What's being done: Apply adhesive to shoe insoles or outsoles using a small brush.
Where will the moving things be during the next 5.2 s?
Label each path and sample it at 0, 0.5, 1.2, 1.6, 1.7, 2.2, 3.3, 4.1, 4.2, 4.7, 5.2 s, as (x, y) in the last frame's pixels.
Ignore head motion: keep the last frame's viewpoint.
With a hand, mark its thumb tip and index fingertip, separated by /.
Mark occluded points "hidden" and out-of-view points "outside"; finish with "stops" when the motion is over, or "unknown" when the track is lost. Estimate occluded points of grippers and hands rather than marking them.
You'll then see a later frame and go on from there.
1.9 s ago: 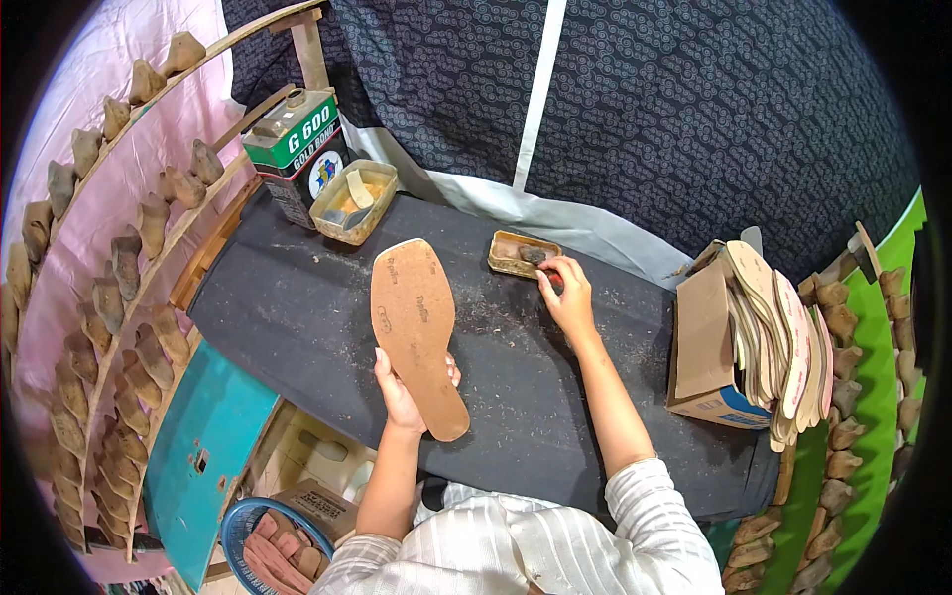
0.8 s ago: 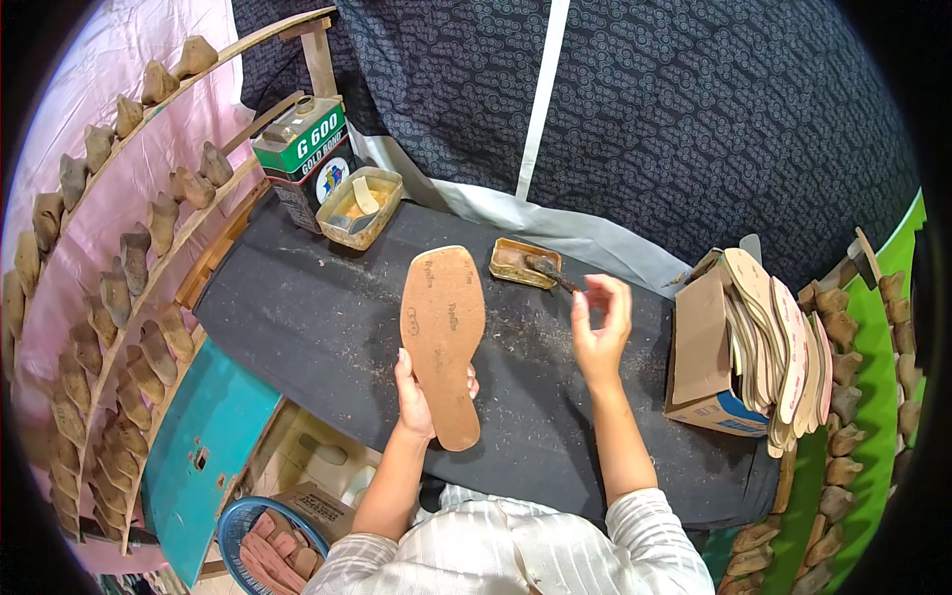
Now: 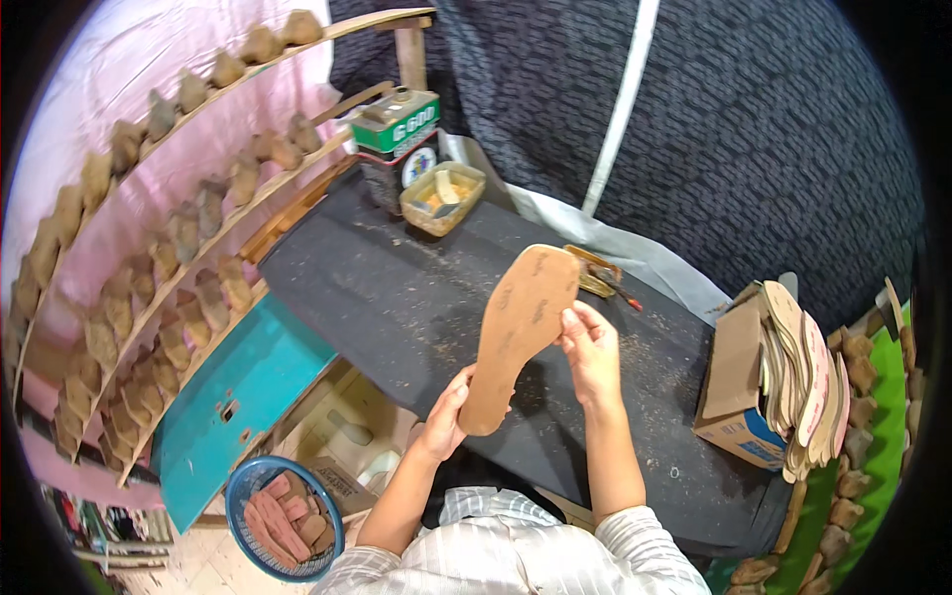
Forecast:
brown insole with dark lettering: (516, 330) (290, 458) (270, 514) (291, 507) (296, 504) (312, 501) (266, 514) hidden hidden hidden hidden
pink insole with red lettering: (814, 367) (814, 367) (814, 367) (814, 367) (814, 367) (814, 367) (814, 367) (814, 367) (816, 372) (809, 367) (769, 343)
left hand: (462, 382)/(493, 365) (312, 512)/(314, 488) (312, 549)/(299, 541) (331, 536)/(305, 529) (334, 535)/(304, 524) (343, 527)/(312, 516) (313, 484)/(311, 484) (604, 423)/(604, 420) (615, 418)/(615, 415) (630, 406)/(629, 403) (619, 404)/(618, 397)
right hand: (564, 313)/(555, 302) (332, 420)/(327, 409) (274, 484)/(273, 482) (297, 487)/(295, 478) (303, 486)/(301, 475) (318, 483)/(319, 468) (410, 487)/(414, 483) (789, 400)/(807, 385) (796, 390)/(817, 373) (795, 385)/(815, 366) (755, 395)/(778, 372)

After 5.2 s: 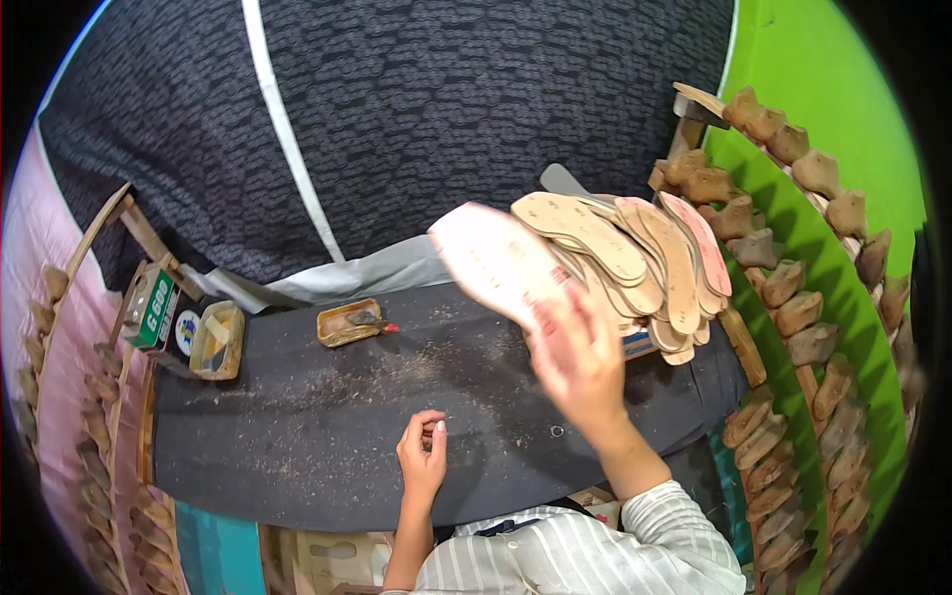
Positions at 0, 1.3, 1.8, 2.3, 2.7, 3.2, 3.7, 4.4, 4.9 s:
pink insole with red lettering: (515, 283) (310, 428) (311, 428) (313, 429) (310, 432) (310, 433) (310, 435) (308, 432) (298, 432)
small glue brush with red-tipped handle: (373, 323) (379, 324) (376, 319) (343, 329) (262, 399) (264, 397) (261, 408) (270, 439) (271, 447)
left hand: (439, 424)/(437, 417) (270, 426)/(321, 406) (272, 429)/(324, 412) (274, 430)/(326, 412) (268, 434)/(315, 411) (270, 431)/(312, 410) (270, 435)/(310, 415) (272, 435)/(305, 412) (266, 434)/(300, 408)
right hand: (543, 340)/(546, 305) (397, 342)/(414, 314) (391, 324)/(390, 312) (363, 340)/(356, 325) (283, 422)/(275, 405) (285, 421)/(277, 405) (288, 430)/(271, 417) (296, 450)/(276, 440) (304, 456)/(278, 451)

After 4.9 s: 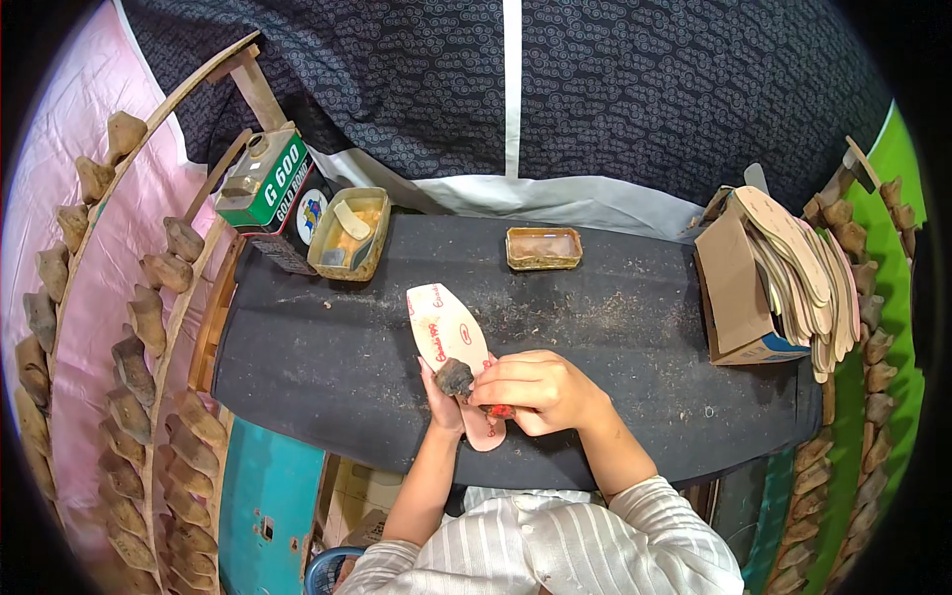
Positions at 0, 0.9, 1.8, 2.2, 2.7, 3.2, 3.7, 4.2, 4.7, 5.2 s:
pink insole with red lettering: (457, 363) (448, 361) (449, 363) (448, 362) (442, 352) (454, 311) (465, 305) (464, 311) (463, 311) (491, 320)
small glue brush with red-tipped handle: (473, 391) (466, 399) (470, 343) (476, 369) (477, 363) (501, 353) (574, 265) (571, 257) (575, 248) (519, 288)
left hand: (415, 360)/(463, 334) (405, 359)/(459, 336) (396, 365)/(445, 330) (403, 364)/(446, 329) (382, 352)/(451, 323) (397, 307)/(480, 292) (425, 305)/(482, 283) (425, 310)/(481, 289) (423, 311)/(479, 291) (450, 317)/(503, 303)
right hand: (505, 404)/(480, 397) (509, 405)/(474, 404) (506, 376)/(486, 365) (517, 390)/(489, 383) (505, 409)/(492, 390) (526, 403)/(516, 391) (594, 291)/(575, 271) (585, 272)/(573, 256) (588, 268)/(577, 251) (543, 332)/(526, 318)

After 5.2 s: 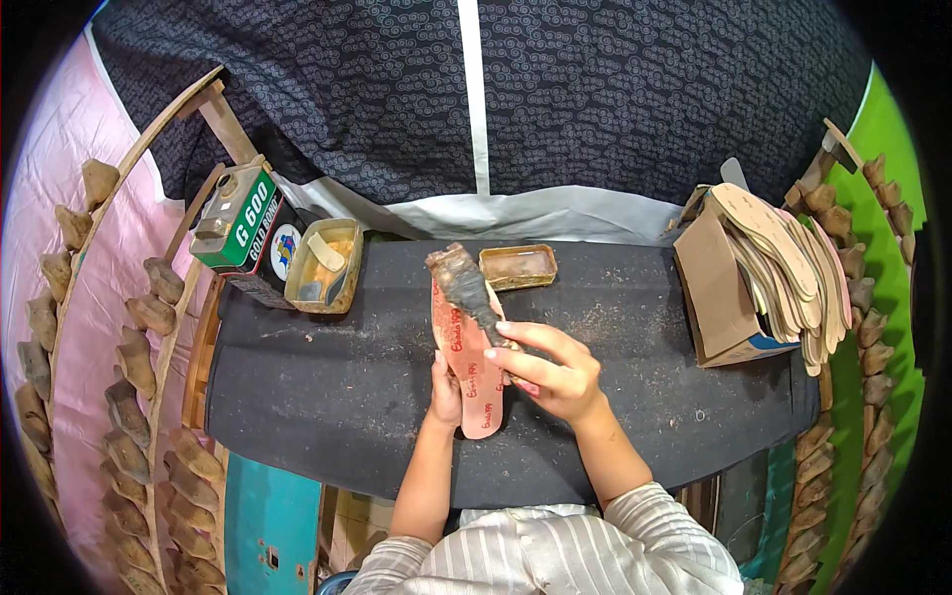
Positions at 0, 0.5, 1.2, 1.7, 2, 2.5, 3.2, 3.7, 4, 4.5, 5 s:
pink insole with red lettering: (467, 347) (465, 348) (457, 348) (458, 350) (453, 350) (443, 348) (431, 345) (423, 347) (427, 346) (427, 345) (415, 345)
small glue brush with red-tipped handle: (486, 318) (486, 325) (516, 336) (512, 325) (517, 335) (495, 355) (480, 358) (486, 383) (479, 367) (496, 369) (488, 395)
left hand: (426, 347)/(479, 328) (423, 350)/(479, 330) (414, 351)/(478, 332) (412, 351)/(478, 332) (410, 350)/(474, 329) (402, 352)/(454, 324) (387, 352)/(431, 317) (383, 351)/(429, 315) (385, 348)/(430, 313) (382, 350)/(422, 309) (380, 349)/(419, 309)
right hand: (516, 360)/(494, 350) (513, 362)/(499, 351) (537, 364)/(526, 346) (539, 361)/(526, 341) (542, 365)/(528, 345) (516, 384)/(503, 368) (509, 391)/(491, 376) (515, 395)/(492, 385) (513, 391)/(492, 380) (515, 384)/(497, 372) (514, 401)/(491, 393)

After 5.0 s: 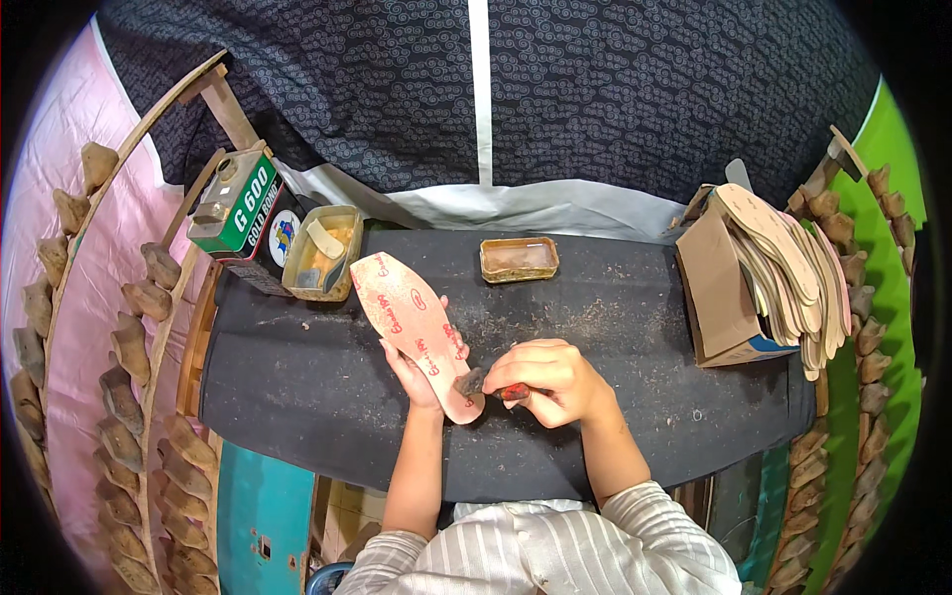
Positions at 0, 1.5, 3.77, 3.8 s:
small glue brush with red-tipped handle: (491, 385) (460, 387) (526, 352) (531, 322)
left hand: (381, 336)/(422, 297) (370, 342)/(416, 307) (356, 343)/(397, 302) (359, 341)/(399, 301)
right hand: (517, 392)/(494, 384) (499, 403)/(469, 398) (559, 358)/(533, 354) (565, 335)/(542, 325)

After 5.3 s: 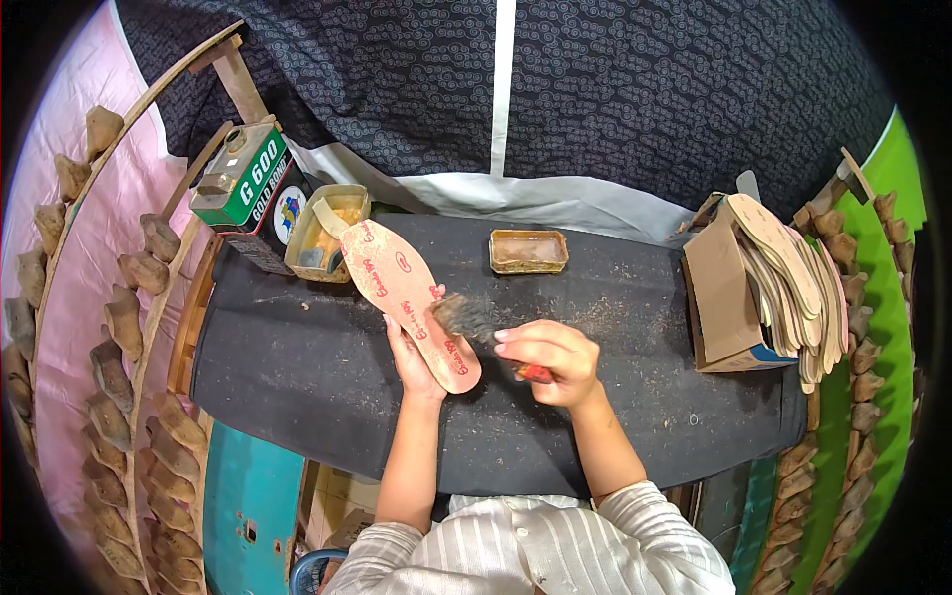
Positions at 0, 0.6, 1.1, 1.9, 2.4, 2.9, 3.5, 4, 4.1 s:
pink insole with red lettering: (409, 303) (403, 304) (389, 309) stops
small glue brush with red-tipped handle: (494, 336) (485, 350) (496, 377) (492, 387) (502, 363) (504, 341) (498, 357) (496, 363) (493, 376)
left hand: (381, 315)/(413, 281) (378, 314)/(412, 283) (365, 320)/(400, 285) (365, 318)/(402, 286) (362, 321)/(397, 285) stops
right hand: (521, 361)/(507, 345) (518, 365)/(498, 357) (529, 379)/(500, 376) (531, 383)/(497, 387) (541, 368)/(510, 364) (543, 351)/(514, 344) (538, 368)/(504, 358) (537, 368)/(504, 361) (534, 378)/(500, 374)

